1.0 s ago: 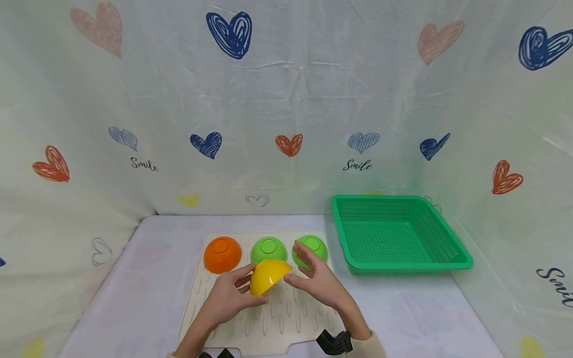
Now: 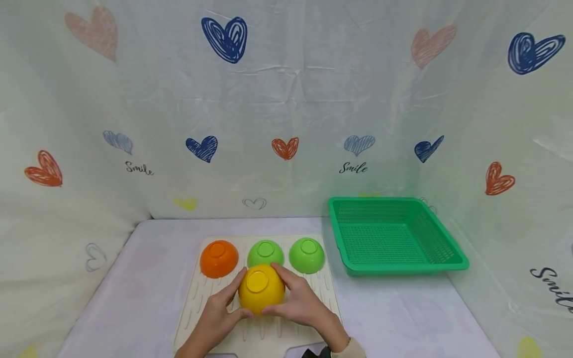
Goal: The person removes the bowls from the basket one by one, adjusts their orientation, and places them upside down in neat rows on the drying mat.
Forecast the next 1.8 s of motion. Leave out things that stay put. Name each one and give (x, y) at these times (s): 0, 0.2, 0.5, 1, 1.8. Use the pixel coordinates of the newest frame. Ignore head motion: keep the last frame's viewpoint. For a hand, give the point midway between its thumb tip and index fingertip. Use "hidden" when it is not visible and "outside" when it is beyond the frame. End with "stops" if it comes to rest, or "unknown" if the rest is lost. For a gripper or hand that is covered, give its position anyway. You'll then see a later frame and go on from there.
yellow plastic bowl: (261, 289) (247, 299) (227, 305) (214, 304) hidden
left hand: (247, 295) (233, 302) (213, 308) (199, 309) unknown
right hand: (262, 289) (250, 298) (227, 306) (214, 306) unknown

